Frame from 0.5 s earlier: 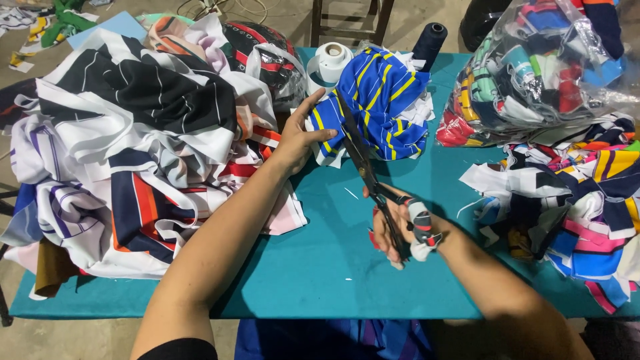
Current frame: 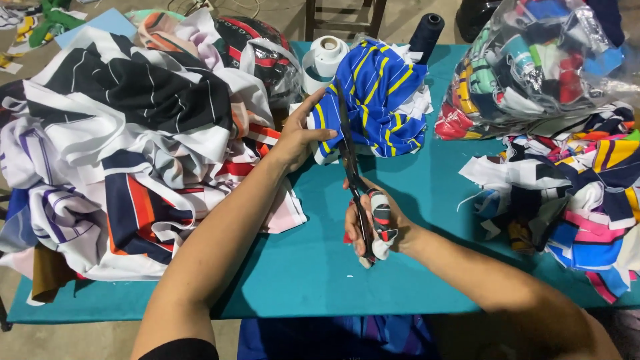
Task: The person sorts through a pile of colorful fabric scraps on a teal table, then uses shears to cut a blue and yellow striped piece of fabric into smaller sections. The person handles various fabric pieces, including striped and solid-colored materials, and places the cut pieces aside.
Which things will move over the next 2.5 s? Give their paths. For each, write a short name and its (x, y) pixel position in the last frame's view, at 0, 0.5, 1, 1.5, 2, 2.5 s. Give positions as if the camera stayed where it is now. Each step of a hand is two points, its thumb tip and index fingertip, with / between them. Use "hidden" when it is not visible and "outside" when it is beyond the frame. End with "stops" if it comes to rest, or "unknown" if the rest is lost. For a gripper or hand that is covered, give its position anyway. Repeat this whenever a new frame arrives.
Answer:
black shears with fabric-wrapped handles: (356, 188) (356, 189) (354, 188) (353, 186) (352, 186) (391, 180)
left hand: (339, 134)/(324, 88) (335, 133)/(323, 86) (333, 135)/(322, 85) (334, 132)/(322, 82) (331, 129)/(323, 82) (298, 107)/(305, 91)
right hand: (357, 199)/(339, 187) (357, 203)/(341, 190) (352, 208)/(340, 191) (346, 213)/(338, 188) (346, 207)/(338, 187) (398, 237)/(398, 197)

